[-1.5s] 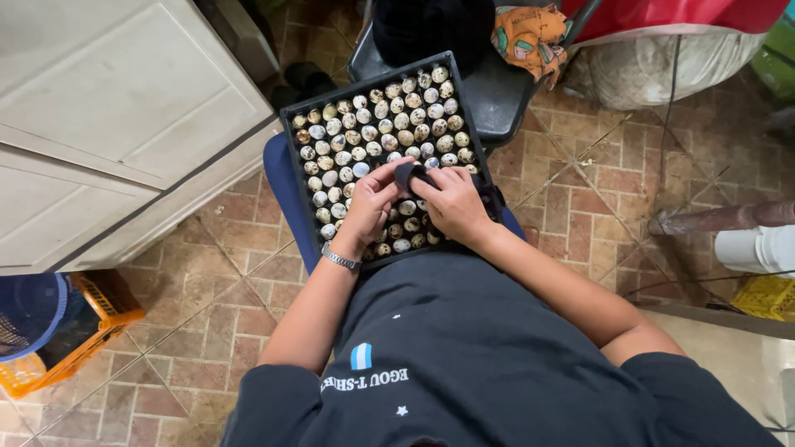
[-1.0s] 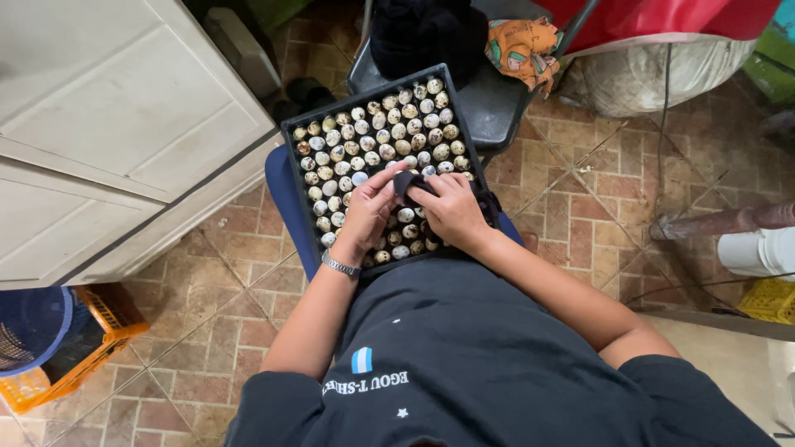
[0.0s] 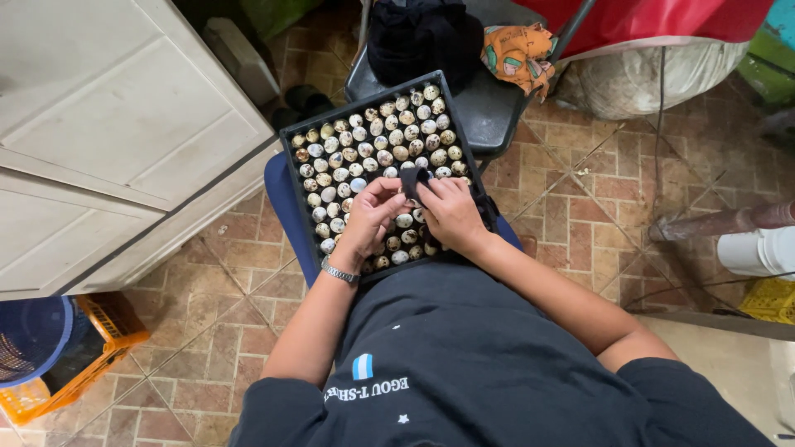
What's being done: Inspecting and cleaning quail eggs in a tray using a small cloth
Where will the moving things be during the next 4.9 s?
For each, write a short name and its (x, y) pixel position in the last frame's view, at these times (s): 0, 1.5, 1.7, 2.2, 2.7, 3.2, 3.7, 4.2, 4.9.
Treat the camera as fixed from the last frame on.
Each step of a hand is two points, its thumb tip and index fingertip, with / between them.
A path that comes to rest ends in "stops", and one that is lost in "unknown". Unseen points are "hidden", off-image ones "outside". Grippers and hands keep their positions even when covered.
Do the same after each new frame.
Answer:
left hand: (404, 196)/(403, 182) (401, 197)/(401, 183) (392, 188)/(394, 174) (393, 187)/(392, 177) (399, 194)/(402, 185) (405, 196)/(407, 181) (400, 192)/(404, 179) (404, 197)/(406, 183) (388, 186)/(395, 172)

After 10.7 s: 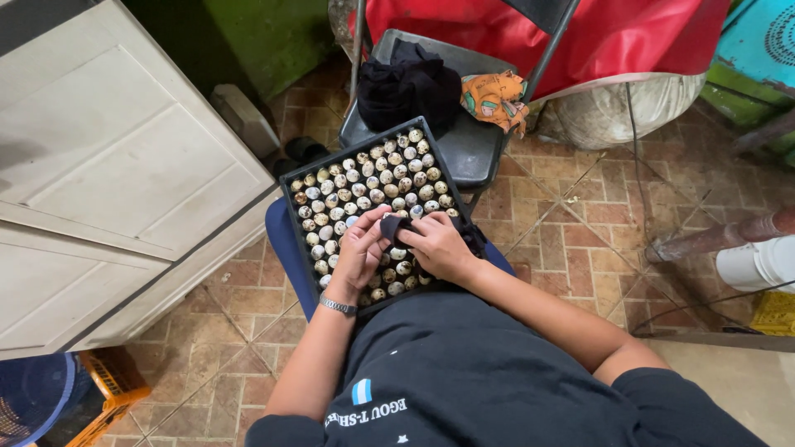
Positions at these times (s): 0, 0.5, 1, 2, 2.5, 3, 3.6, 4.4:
left hand: (382, 221)/(388, 208) (393, 229)/(389, 209) (400, 235)/(398, 227) (380, 222)/(387, 216) (386, 232)/(394, 219) (387, 234)/(397, 216) (386, 233)/(396, 215) (388, 233)/(395, 209)

